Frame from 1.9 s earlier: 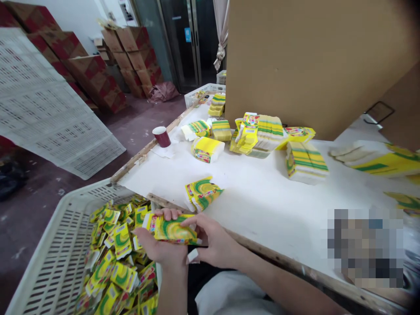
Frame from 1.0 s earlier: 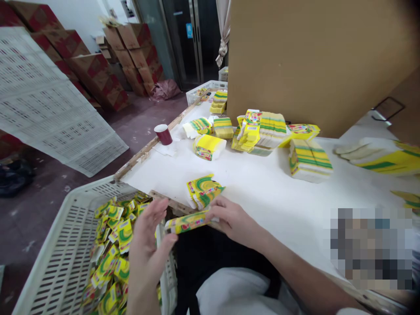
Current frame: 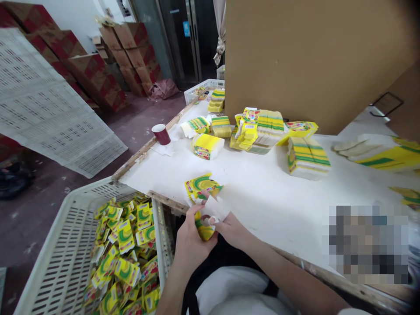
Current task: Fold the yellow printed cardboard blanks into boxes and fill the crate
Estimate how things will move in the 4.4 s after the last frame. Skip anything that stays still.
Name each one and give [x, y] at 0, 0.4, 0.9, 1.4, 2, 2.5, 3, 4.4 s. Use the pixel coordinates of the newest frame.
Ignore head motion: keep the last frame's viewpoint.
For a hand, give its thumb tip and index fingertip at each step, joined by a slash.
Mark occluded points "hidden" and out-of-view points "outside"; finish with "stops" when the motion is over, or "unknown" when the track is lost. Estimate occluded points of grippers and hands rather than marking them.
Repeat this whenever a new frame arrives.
yellow printed cardboard box: [206, 223] [202, 219] [201, 216] [198, 217] hidden hidden hidden hidden
yellow printed cardboard box: [202, 186] [202, 186] [202, 186] [202, 186] [201, 187] [167, 222] [185, 216] [209, 230]
left hand: [212, 230]/[202, 206] [209, 225]/[202, 206] [203, 226]/[196, 207] [202, 226]/[195, 206] [157, 224]/[144, 214] [159, 219]/[175, 207] [189, 219]/[180, 207] [215, 232]/[205, 207]
right hand: [205, 219]/[199, 196] [206, 228]/[198, 199] [214, 218]/[201, 211] [207, 222]/[194, 208] [222, 187]/[210, 179] [198, 241]/[186, 217] [197, 231]/[196, 215] [212, 214]/[202, 198]

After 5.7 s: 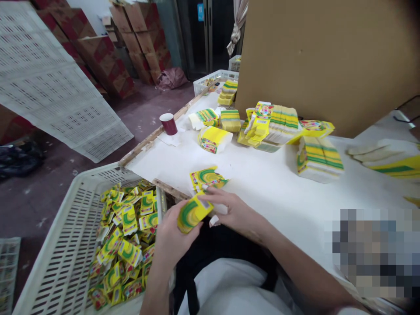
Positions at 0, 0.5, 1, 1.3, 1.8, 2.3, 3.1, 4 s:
yellow printed cardboard box: [194, 213] [142, 230] stops
yellow printed cardboard box: [207, 179] [205, 178] [184, 208] [194, 209] [210, 214] [209, 214] [208, 213] [211, 210]
left hand: [194, 220]/[184, 202] [174, 213]/[160, 198] unknown
right hand: [209, 214]/[200, 196] [221, 189]/[215, 175] [197, 230]/[195, 214] [218, 205]/[213, 206] [217, 209]/[217, 181] [211, 221]/[201, 200] [227, 218]/[207, 221] [221, 203]/[212, 185]

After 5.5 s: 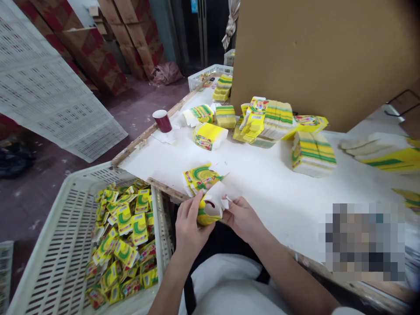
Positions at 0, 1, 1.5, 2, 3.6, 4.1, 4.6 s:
yellow printed cardboard box: [211, 208] [208, 205] [207, 208] [201, 206] [129, 218] stops
yellow printed cardboard box: [201, 177] [201, 177] [201, 177] [201, 177] [187, 205] [195, 208] [206, 207]
left hand: [211, 214]/[201, 192] [206, 215]/[199, 196] [205, 216]/[203, 199] [199, 215]/[195, 198] unknown
right hand: [222, 195]/[216, 196] [214, 209]/[206, 185] [216, 219]/[203, 211] [210, 216]/[197, 208] [197, 220]/[194, 205] [216, 204]/[200, 208] [211, 193]/[202, 192]

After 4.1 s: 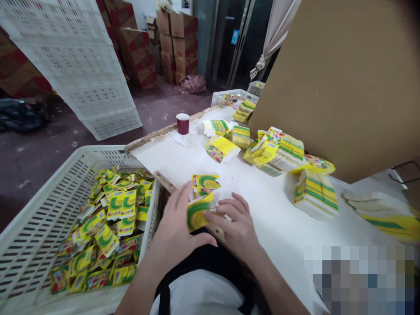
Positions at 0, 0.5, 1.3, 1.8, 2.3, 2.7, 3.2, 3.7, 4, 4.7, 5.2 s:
yellow printed cardboard box: [200, 212] [209, 215] [212, 219] [206, 213] [208, 209] [208, 210] [207, 212] [208, 216] [209, 218] [209, 220] [213, 218]
left hand: [208, 229]/[192, 187] [216, 225]/[205, 198] [209, 228]/[211, 210] [203, 222]/[204, 200] [205, 218]/[203, 191] [208, 220]/[205, 194] [204, 222]/[206, 196] [207, 227]/[207, 199] [207, 230]/[209, 201] [206, 232]/[211, 204] [210, 227]/[214, 203]
right hand: [220, 214]/[207, 213] [219, 202]/[209, 199] [214, 220]/[211, 202] [215, 222]/[204, 207] [217, 227]/[211, 229] [220, 223]/[244, 197] [214, 222]/[205, 210] [218, 224]/[207, 221] [220, 226]/[208, 224] stops

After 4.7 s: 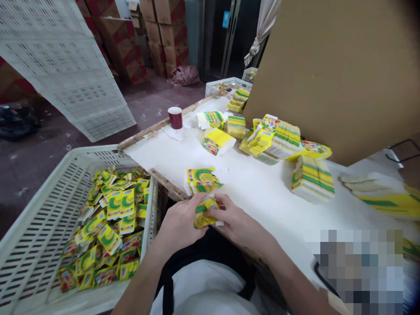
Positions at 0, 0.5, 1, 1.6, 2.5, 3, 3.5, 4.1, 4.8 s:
yellow printed cardboard box: [206, 213] [210, 210] [204, 211] [196, 213] [149, 220] [113, 226] stops
yellow printed cardboard box: [203, 179] [203, 179] [203, 179] [203, 179] [203, 178] [176, 202] [190, 199] [202, 216] [208, 219]
left hand: [203, 224]/[207, 196] [207, 219]/[209, 196] [201, 221]/[203, 189] [204, 222]/[196, 192] [159, 208]/[144, 189] [160, 195]/[181, 188] [187, 200]/[187, 194] [206, 225]/[201, 199] [208, 224]/[208, 203]
right hand: [217, 222]/[203, 217] [218, 220]/[204, 215] [202, 222]/[203, 193] [203, 215]/[197, 195] [222, 186]/[213, 176] [188, 232]/[191, 206] [209, 206]/[205, 202] [220, 209]/[225, 187] [212, 210]/[208, 202]

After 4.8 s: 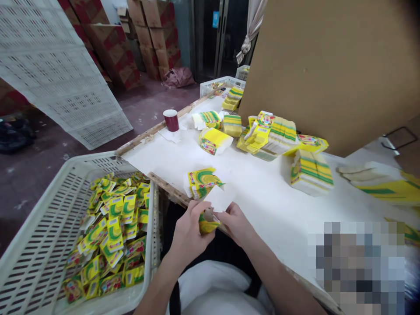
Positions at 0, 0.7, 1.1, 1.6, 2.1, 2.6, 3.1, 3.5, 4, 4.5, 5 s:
yellow printed cardboard box: [209, 220] [204, 210] [205, 214] [185, 210] [100, 228] stops
yellow printed cardboard box: [204, 180] [204, 180] [204, 180] [204, 180] [204, 180] [176, 211] [195, 202] [200, 215] [206, 215] [207, 220] [205, 211]
left hand: [209, 224]/[208, 203] [202, 220]/[198, 201] [206, 226]/[203, 203] [184, 220]/[176, 200] [182, 216]/[170, 196] [163, 202]/[176, 197] [184, 207]/[182, 195] [208, 226]/[201, 197] [211, 225]/[202, 194] [211, 226]/[205, 207] [204, 223]/[199, 200]
right hand: [213, 210]/[209, 202] [214, 213]/[207, 194] [217, 218]/[203, 215] [207, 210]/[206, 184] [221, 191]/[213, 176] [189, 232]/[191, 210] [218, 204]/[210, 203] [214, 216]/[217, 190] [220, 203]/[206, 204] [207, 211]/[202, 196] [216, 217]/[204, 200]

